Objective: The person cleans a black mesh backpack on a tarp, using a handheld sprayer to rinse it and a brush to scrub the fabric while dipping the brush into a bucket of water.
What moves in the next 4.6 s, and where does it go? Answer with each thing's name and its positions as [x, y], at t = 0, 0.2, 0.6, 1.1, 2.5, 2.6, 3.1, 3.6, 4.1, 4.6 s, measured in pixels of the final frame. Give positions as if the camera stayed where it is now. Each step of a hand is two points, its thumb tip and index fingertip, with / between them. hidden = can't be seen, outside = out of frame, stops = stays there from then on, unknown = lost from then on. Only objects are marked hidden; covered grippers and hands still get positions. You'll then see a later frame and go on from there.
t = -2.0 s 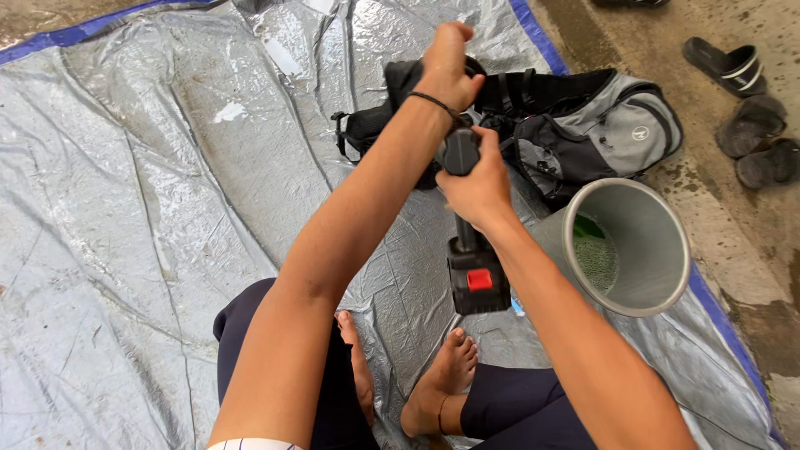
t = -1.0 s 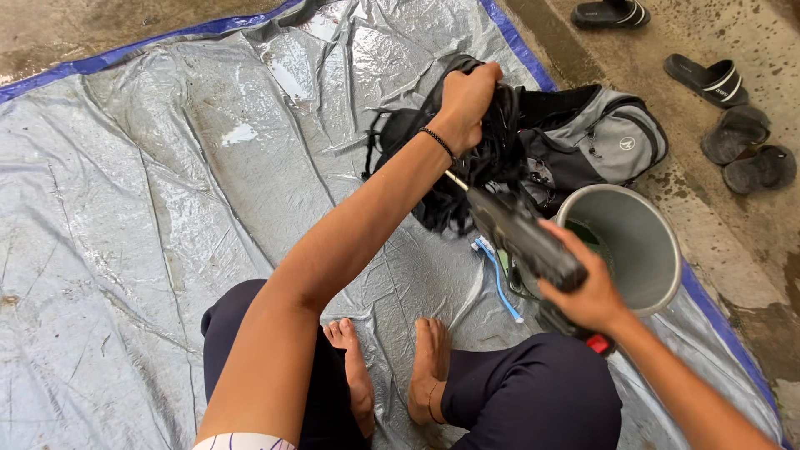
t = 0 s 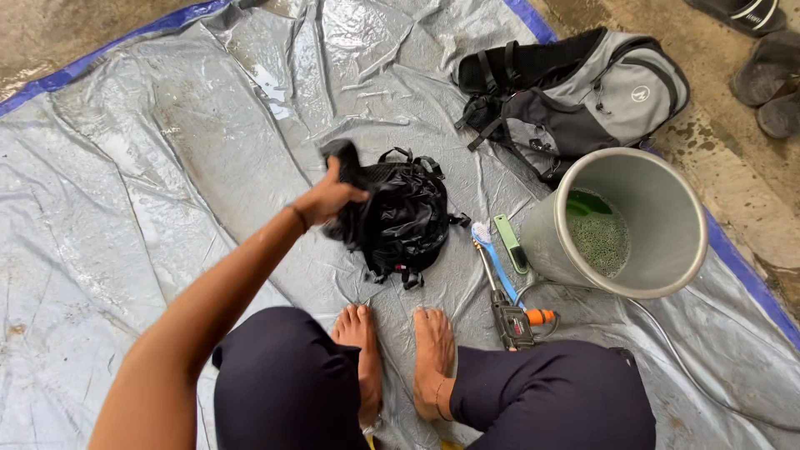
black mesh backpack: [394, 215] [384, 225] [379, 216] [389, 212] [399, 210] [398, 206] [399, 202] [404, 220] [379, 246] [384, 257]
black cordless sprayer gun: [514, 325] [517, 328] [500, 290] [494, 301] [500, 297] stops
left hand: [377, 198]/[337, 158] [347, 234]/[310, 194] [321, 261]/[311, 234] [333, 196]/[323, 209] [393, 235]/[394, 235] [391, 222]/[393, 223] [361, 187]/[373, 192] [326, 185]/[341, 189] [326, 309]/[302, 313] [353, 277]/[351, 248]
right hand: [365, 362]/[359, 357] [338, 343]/[343, 343] [344, 331]/[351, 334] [386, 338]/[391, 327] [424, 302]/[424, 277] [420, 291]/[411, 267] [415, 275]/[416, 252] [445, 232]/[442, 217] [424, 271]/[421, 239] [422, 290]/[420, 290]

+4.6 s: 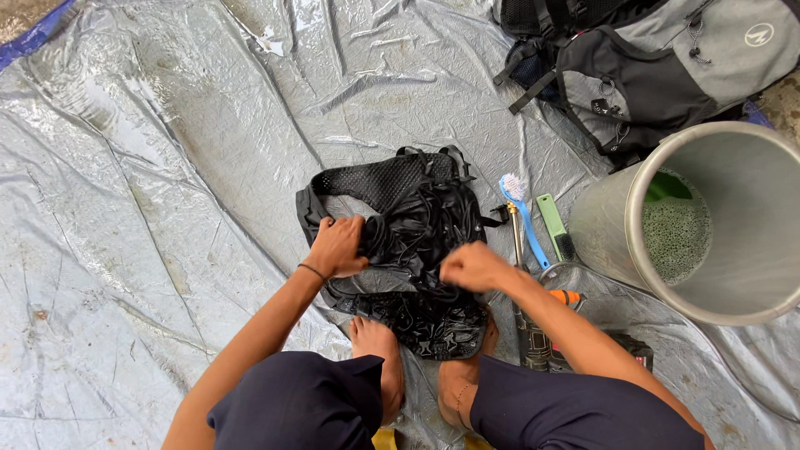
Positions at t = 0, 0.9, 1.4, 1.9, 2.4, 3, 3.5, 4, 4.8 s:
black cordless sprayer gun: [535, 335] [530, 337] [526, 341] [526, 341] [526, 341] [531, 341] [544, 351] [547, 345] [567, 356]
green scrub brush: [555, 226] [555, 226] [555, 226] [573, 197] [603, 152] [709, 125] [691, 129] [649, 119] hidden
blue brush with white bristles: [525, 219] [499, 243] [500, 241] [500, 241] [500, 241] [526, 249] [554, 278] [550, 260] [562, 278]
gray plastic bucket: [702, 225] [702, 225] [702, 225] [702, 225] [702, 225] [716, 214] [706, 223] [694, 202] [688, 207]
left hand: [367, 267]/[364, 232] [397, 202]/[387, 184] [377, 205]/[375, 201] [437, 299]/[441, 257] [453, 239]/[439, 223] [526, 276]/[492, 217] [561, 300]/[536, 239] [554, 282]/[532, 266] [499, 340]/[500, 294]
right hand: [447, 282]/[444, 280] [499, 303]/[507, 287] [516, 263]/[526, 260] [534, 220]/[533, 224] [634, 161]/[627, 154] [688, 145]/[684, 148] [633, 154]/[644, 154] [592, 167]/[603, 158] [588, 205]/[607, 212]

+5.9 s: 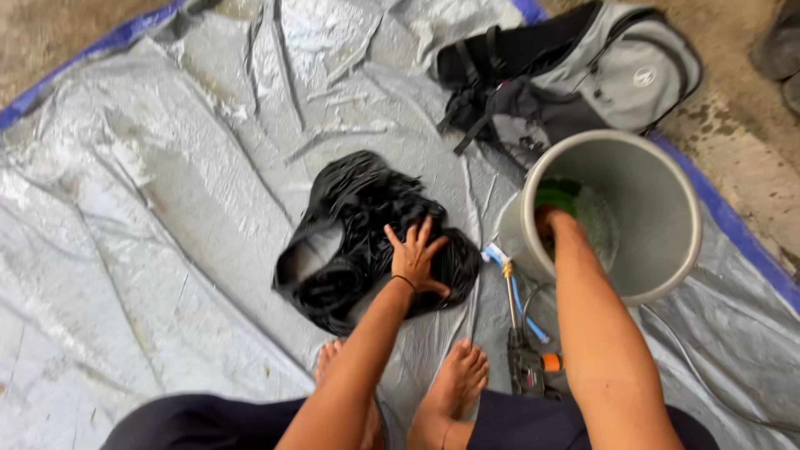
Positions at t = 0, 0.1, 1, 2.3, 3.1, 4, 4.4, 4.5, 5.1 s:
black mesh backpack: [369, 244] [369, 235] [366, 233] [369, 221] [370, 225] [368, 212] stops
green scrub brush: hidden hidden [577, 229] [392, 287] [395, 292] [408, 271] [382, 298] [422, 264] [425, 253]
left hand: [446, 300]/[444, 243] [457, 261]/[435, 209] [389, 306]/[373, 312] [390, 291]/[387, 297] [371, 291]/[368, 294] [367, 296]/[371, 291] [366, 298]/[371, 293] [368, 296]/[371, 291] [365, 289]/[368, 291]
right hand: [525, 214]/[565, 222] [528, 210]/[565, 216] [552, 227]/[556, 233] [390, 289]/[411, 282] [394, 304]/[412, 289] [399, 291]/[422, 283] [373, 313]/[395, 318] [411, 285]/[432, 286] [412, 270]/[435, 270]

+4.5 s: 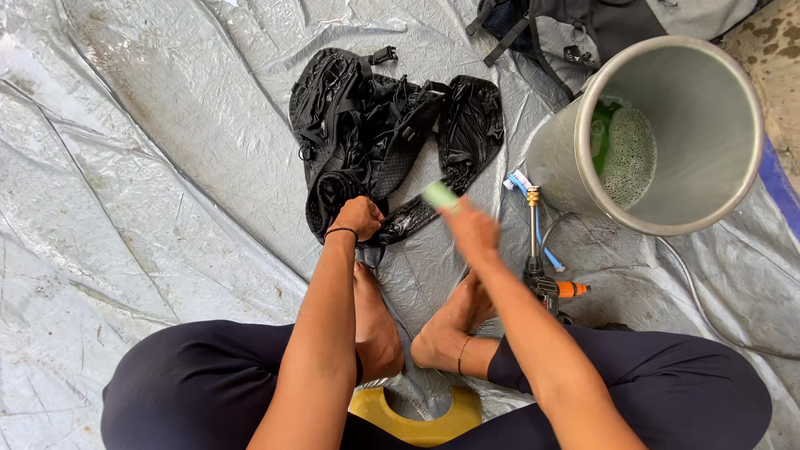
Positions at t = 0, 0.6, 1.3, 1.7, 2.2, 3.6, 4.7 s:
green scrub brush: [442, 198] [445, 186] [405, 224] [406, 235] [417, 218] [421, 226] [454, 196]
right hand: [431, 220]/[451, 221] [431, 204]/[455, 205] [405, 231]/[429, 236] [399, 242]/[422, 249] [416, 225]/[441, 226] [420, 237]/[446, 245] [439, 214]/[467, 218]

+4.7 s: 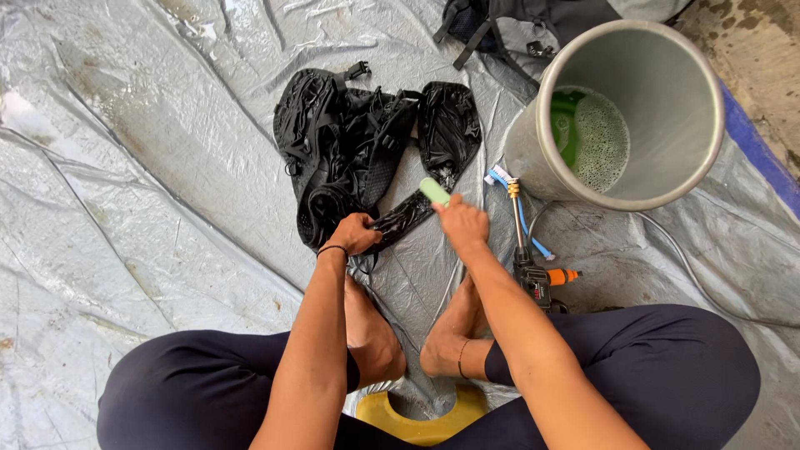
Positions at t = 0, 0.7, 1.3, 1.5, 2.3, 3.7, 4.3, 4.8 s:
black mesh backpack: [370, 153] [370, 152] [370, 152] [368, 153] [370, 154] [368, 158] [363, 166] [359, 168]
green scrub brush: [436, 194] [397, 233] [397, 228] [443, 187] [411, 213] [600, 120] [447, 177] [413, 197]
left hand: [383, 243]/[381, 239] [381, 243]/[381, 238] [392, 243]/[381, 241] [392, 244]/[381, 241] [389, 244]/[379, 248] [389, 238]/[381, 241] [416, 227]/[409, 222] [416, 232]/[419, 212]
right hand: [424, 213]/[452, 214] [395, 243]/[422, 243] [396, 241]/[421, 241] [428, 204]/[451, 218] [409, 228]/[434, 219] [640, 113]/[642, 137] [451, 196]/[475, 181] [422, 205]/[442, 188]

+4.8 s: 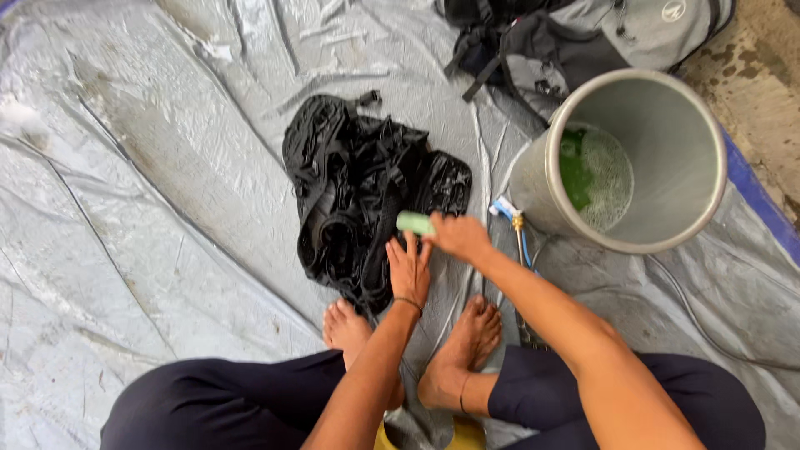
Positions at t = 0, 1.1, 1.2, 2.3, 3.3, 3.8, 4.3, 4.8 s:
black mesh backpack: [365, 194] [366, 193] [371, 195] [364, 196] [347, 206] stops
green scrub brush: [418, 225] [453, 171] [430, 206] [451, 208] [442, 193] [410, 235] [413, 221] [456, 195]
left hand: [419, 260]/[423, 239] [418, 276]/[415, 236] [416, 281]/[412, 247] [391, 221]/[390, 180] [430, 285]/[410, 247] [433, 291]/[410, 248] [433, 296]/[409, 250] [437, 304]/[410, 248]
right hand: [426, 234]/[447, 217] [438, 183]/[463, 187] [419, 212]/[440, 209] [443, 223]/[466, 230] [436, 207]/[458, 211] [411, 245]/[437, 232] [418, 241]/[441, 230] [442, 213]/[471, 208]

